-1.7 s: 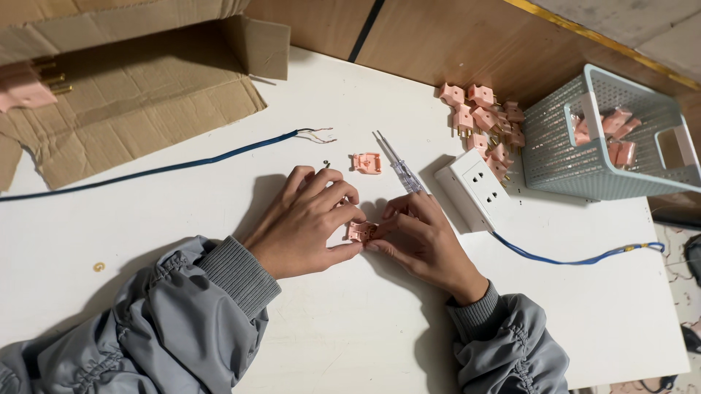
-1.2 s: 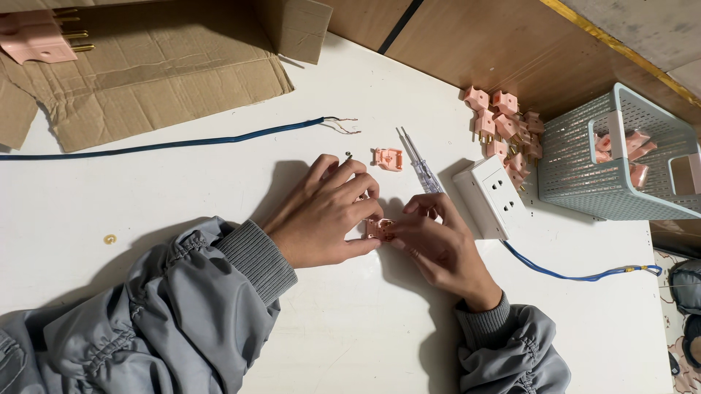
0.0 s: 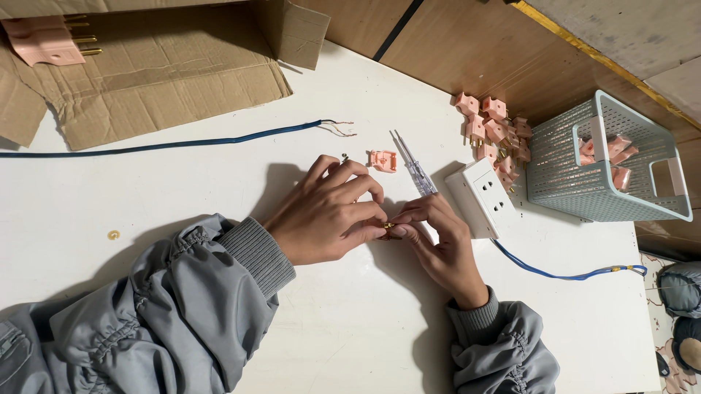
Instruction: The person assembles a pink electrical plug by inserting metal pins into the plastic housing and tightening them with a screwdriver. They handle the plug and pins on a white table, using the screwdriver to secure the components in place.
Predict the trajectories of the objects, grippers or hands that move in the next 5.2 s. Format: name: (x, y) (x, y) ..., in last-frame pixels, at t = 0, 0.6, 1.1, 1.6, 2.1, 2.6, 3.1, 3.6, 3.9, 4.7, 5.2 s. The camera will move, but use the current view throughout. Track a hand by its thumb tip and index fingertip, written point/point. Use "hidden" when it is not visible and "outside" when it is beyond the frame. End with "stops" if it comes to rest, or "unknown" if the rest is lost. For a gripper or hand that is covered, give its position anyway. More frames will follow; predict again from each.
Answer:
dark blue cable with stripped ends: (175, 144) (175, 144) (175, 144) (175, 144) (138, 173) (127, 177) (157, 188) (168, 195) (169, 194) (165, 195) (171, 195)
brass plug pin: (390, 225) (392, 221) (396, 212) (400, 203) (392, 207) (390, 204) (388, 202) (384, 208) hidden hidden (389, 207)
left hand: (381, 230)/(370, 224) (387, 221)/(371, 217) (383, 211)/(375, 211) (338, 142)/(322, 104) (339, 145)/(329, 156) (356, 163)/(352, 165) (370, 199)/(364, 199) (378, 217)/(370, 221) (380, 223)/(376, 218) (380, 218)/(379, 209) (378, 212)/(377, 204)
right hand: (394, 228)/(394, 222) (397, 225)/(392, 219) (392, 219)/(389, 215) (407, 208)/(402, 192) (398, 211)/(393, 200) (352, 218)/(356, 212) (400, 200)/(396, 193) (392, 211)/(387, 204) (392, 209)/(386, 204) (390, 212)/(386, 202) (398, 208)/(392, 204)

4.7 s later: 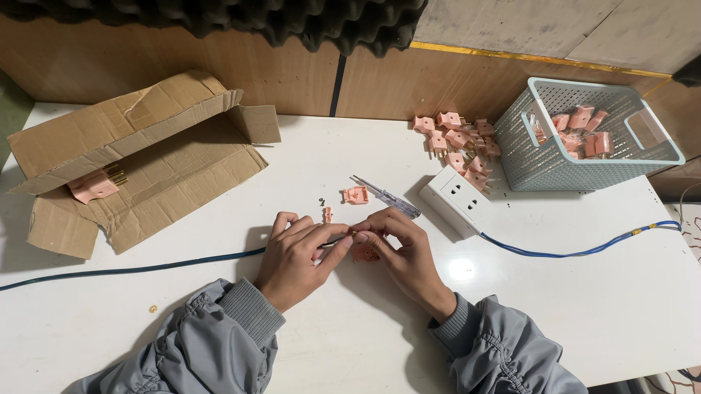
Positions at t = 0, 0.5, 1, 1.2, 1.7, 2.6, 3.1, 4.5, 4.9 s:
dark blue cable with stripped ends: (172, 265) (177, 264) (183, 263) (184, 263) (186, 261) (187, 260) (190, 259) (210, 264) (211, 265)
brass plug pin: hidden (355, 231) (365, 229) (369, 229) (364, 227) (361, 233) (362, 235) (378, 245) (379, 244)
left hand: (350, 241)/(349, 235) (347, 237)/(346, 231) (347, 239)/(346, 233) (344, 235)/(344, 230) (345, 237)/(343, 232) (346, 238)/(345, 235) (349, 241)/(346, 237) (368, 261)/(373, 241) (366, 261)/(363, 254)
right hand: (358, 235)/(352, 227) (362, 230)/(357, 227) (363, 234)/(359, 229) (381, 223)/(377, 216) (374, 229)/(372, 227) (375, 234)/(371, 231) (372, 235)/(368, 232) (390, 244)/(380, 238) (390, 243)/(379, 236)

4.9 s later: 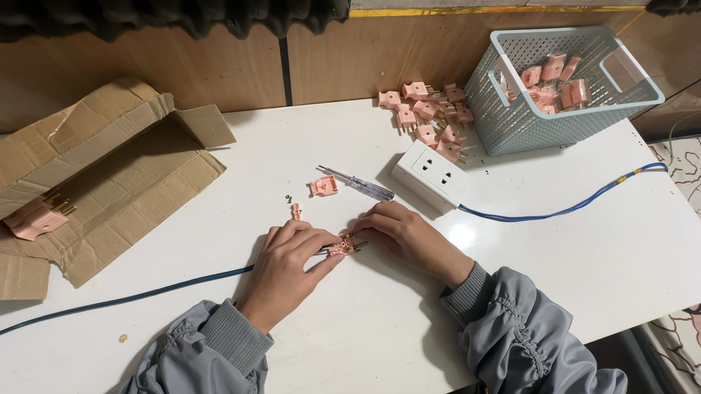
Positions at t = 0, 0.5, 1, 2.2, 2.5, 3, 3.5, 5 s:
dark blue cable with stripped ends: (162, 290) (168, 288) (176, 286) (173, 287) (169, 288) (163, 290) (173, 286) (166, 288)
clear-handled tester screwdriver: (357, 183) (357, 183) (357, 183) (357, 183) (358, 183) (389, 163) (380, 215) (362, 222)
left hand: (340, 255)/(336, 248) (340, 251)/(343, 241) (329, 250)/(335, 235) (341, 259)/(341, 243) (346, 263)/(339, 234) (359, 257)/(344, 230) (351, 255)/(339, 236) (356, 255)/(344, 237)
right hand: (362, 232)/(351, 227) (371, 237)/(359, 230) (363, 259)/(353, 224) (370, 239)/(357, 232) (381, 197)/(376, 177) (404, 164)/(404, 149) (389, 208)/(376, 179) (366, 222)/(350, 204)

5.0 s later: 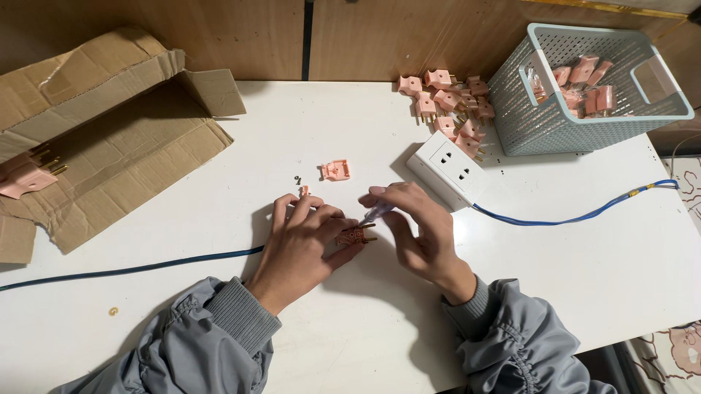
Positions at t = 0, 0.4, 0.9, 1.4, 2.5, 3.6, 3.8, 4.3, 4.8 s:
right hand: (384, 213)/(371, 193) (376, 213)/(378, 195) (395, 216)/(381, 200) (373, 215)/(375, 196) (392, 215)/(374, 190) (374, 212)/(377, 187) (383, 210)/(372, 185) (371, 218)/(375, 190) (374, 211)/(378, 182)

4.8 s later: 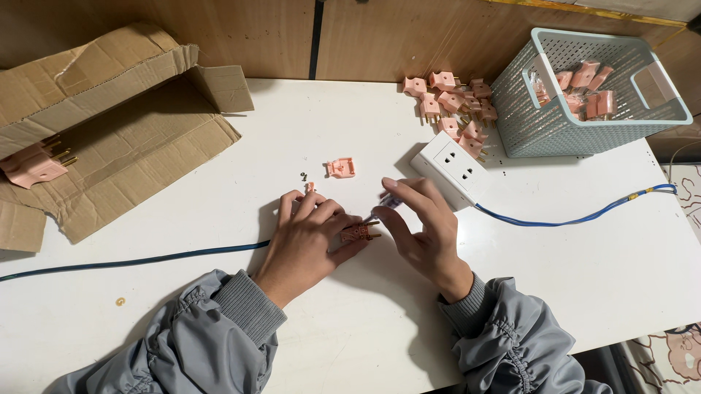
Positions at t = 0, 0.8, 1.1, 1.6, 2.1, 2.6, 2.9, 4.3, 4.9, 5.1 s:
dark blue cable with stripped ends: (168, 257) (169, 256) (185, 255) (185, 255) (185, 255) (161, 254) stops
clear-handled tester screwdriver: (384, 205) (381, 205) (406, 163) (379, 174) stops
brass plug pin: (373, 236) (373, 236) (373, 236) (373, 236) (373, 234) (372, 232) (372, 231) (361, 230) stops
left hand: (371, 243)/(358, 223) (371, 242)/(357, 222) (369, 247)/(355, 208) unknown
right hand: (381, 208)/(386, 178) (381, 208)/(385, 184) (412, 171)/(432, 169) (390, 189)/(394, 168) (382, 242)/(384, 226) (376, 238)/(378, 229) (376, 236)/(376, 228) (369, 236)/(365, 224) stops

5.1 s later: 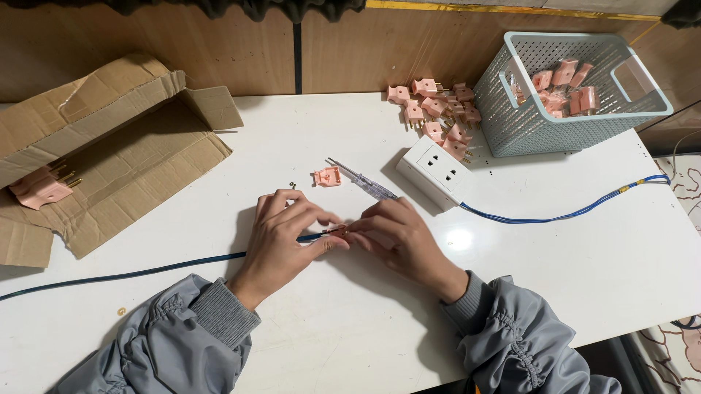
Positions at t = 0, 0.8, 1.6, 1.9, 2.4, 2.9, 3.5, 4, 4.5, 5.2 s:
right hand: (349, 238)/(348, 229) (368, 237)/(367, 232) (362, 235)/(362, 230) (357, 235)/(356, 231) (350, 236)/(349, 231) (351, 237)/(349, 231) (358, 225)/(351, 222) (356, 228)/(357, 226) (355, 228)/(356, 225) (352, 233)/(354, 229)

